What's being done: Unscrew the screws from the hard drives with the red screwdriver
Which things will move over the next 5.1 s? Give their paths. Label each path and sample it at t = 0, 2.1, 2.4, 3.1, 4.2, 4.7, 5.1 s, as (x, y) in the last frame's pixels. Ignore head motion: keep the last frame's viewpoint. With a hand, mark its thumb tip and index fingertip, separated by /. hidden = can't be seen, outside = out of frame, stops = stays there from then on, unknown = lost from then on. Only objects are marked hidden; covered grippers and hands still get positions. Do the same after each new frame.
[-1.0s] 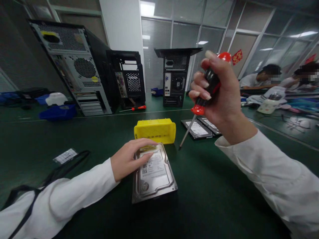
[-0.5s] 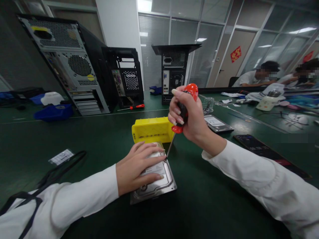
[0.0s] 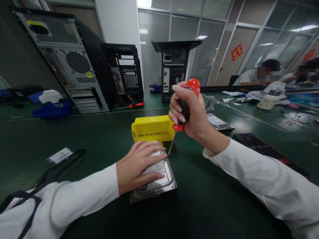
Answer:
red and black screwdriver: (179, 123) (202, 106) (236, 164) (204, 202) (153, 196) (138, 172) (141, 162)
silver hard drive with black sides: (153, 172) (153, 172) (153, 172) (149, 171) (110, 168) (105, 153) (107, 145)
left hand: (162, 175)/(169, 158) (152, 171)/(160, 151) outside/(112, 149) (142, 207)/(125, 150) (94, 193)/(80, 156) (90, 172)/(85, 142) (95, 162)/(84, 137)
right hand: (175, 87)/(180, 93) (207, 55)/(212, 67) (199, 158)/(185, 137) (169, 204)/(173, 149) (115, 199)/(122, 157) (108, 175)/(117, 144) (114, 168)/(121, 138)

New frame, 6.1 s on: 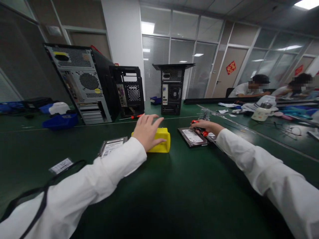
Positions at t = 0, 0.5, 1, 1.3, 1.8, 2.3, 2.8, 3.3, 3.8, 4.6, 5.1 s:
red and black screwdriver: (204, 133) (204, 133) (204, 133) (204, 133) (208, 138) (226, 161) (249, 181) (257, 201) (221, 204) (203, 155) (197, 156)
silver hard drive with white label: (192, 137) (192, 137) (192, 137) (193, 137) (195, 142) (207, 172) (209, 186) (205, 186) (173, 192) stops
yellow plastic bin: (152, 140) (152, 140) (157, 137) (158, 137) (158, 137) (158, 137) (158, 137) (158, 137) (158, 137) (157, 137) (157, 140)
left hand: (166, 140)/(164, 121) (157, 136)/(155, 128) (163, 132)/(156, 128) (164, 134)/(156, 125) (195, 167)/(190, 138) (211, 207)/(192, 145) (207, 237)/(193, 153) (203, 232)/(185, 151) outside/(158, 157) (148, 136)/(144, 123) (148, 136)/(147, 128)
right hand: (189, 127)/(189, 128) (189, 127)/(189, 128) (188, 129)/(189, 129) (189, 129)/(189, 128) (189, 134)/(190, 134) (192, 157)/(192, 151) (209, 166)/(207, 153) (214, 177)/(211, 172) (185, 180)/(182, 173) (180, 145)/(186, 143) (180, 147)/(184, 143)

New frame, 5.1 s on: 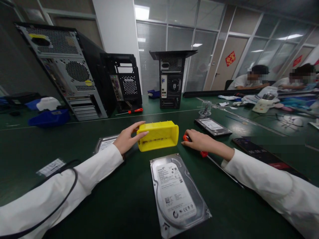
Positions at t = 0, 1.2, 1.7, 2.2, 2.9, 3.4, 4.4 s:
left hand: (148, 132)/(146, 123) (152, 137)/(154, 128) (153, 138)/(154, 128) (153, 138)/(155, 128) (168, 183)/(174, 182) outside/(201, 200) (196, 235)/(204, 200)
right hand: (182, 143)/(186, 138) (164, 143)/(164, 145) (163, 141)/(162, 142) (164, 142)/(164, 144) (179, 174)/(172, 175) (210, 210)/(208, 210) (214, 216)/(206, 216)

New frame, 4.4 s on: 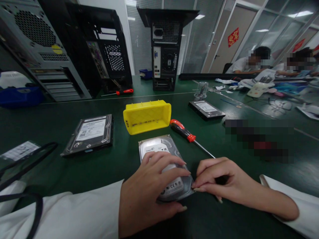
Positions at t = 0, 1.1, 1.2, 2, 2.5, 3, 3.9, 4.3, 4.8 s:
small screw: (193, 189) (194, 190) (193, 191) (194, 190) (194, 192) (196, 202) (196, 202) (195, 202) (200, 193)
left hand: (180, 209)/(192, 177) (179, 207)/(191, 177) (178, 207)/(191, 177) (177, 207)/(191, 176) (178, 205)/(191, 176) (178, 206)/(191, 178) (178, 206)/(190, 178) (176, 209)/(191, 177) (173, 212)/(190, 176)
right hand: (200, 191)/(192, 191) (207, 195)/(194, 191) (207, 197)/(193, 190) (206, 197)/(196, 191) (208, 198)/(195, 194) (205, 193)/(192, 190) (214, 213)/(199, 204) (208, 208)/(195, 203) (208, 200)/(206, 203)

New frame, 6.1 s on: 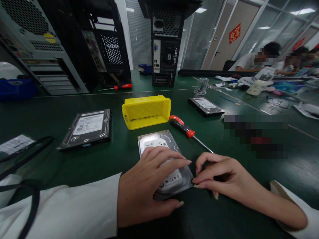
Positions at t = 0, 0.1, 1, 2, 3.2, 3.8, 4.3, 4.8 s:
red and black screwdriver: (189, 132) (189, 132) (189, 132) (189, 132) (188, 134) (231, 141) (231, 141) hidden
left hand: (176, 202)/(192, 167) (176, 202)/(192, 167) (175, 204)/(191, 167) (189, 191)/(196, 174) (192, 202)/(195, 181) (190, 204)/(192, 184) (197, 202)/(194, 191) (196, 199)/(195, 190)
right hand: (198, 186)/(191, 186) (198, 185)/(192, 185) (210, 190)/(195, 182) (213, 190)/(193, 180) (172, 125)/(176, 121) (267, 100)/(237, 76) (264, 104)/(246, 74) unknown

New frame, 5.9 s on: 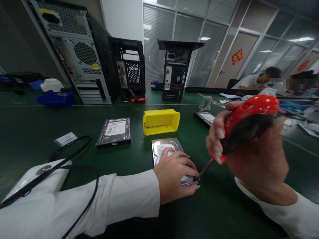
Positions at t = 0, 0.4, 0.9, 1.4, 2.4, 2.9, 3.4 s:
red and black screwdriver: (227, 147) (228, 147) (230, 145) (225, 145) (229, 149) (221, 148) (216, 146)
right hand: (278, 118)/(233, 105) (284, 113)/(242, 110) (265, 112)/(243, 103) (247, 114)/(233, 103) (273, 114)/(251, 98) (271, 104)/(237, 89) (265, 93)/(234, 95)

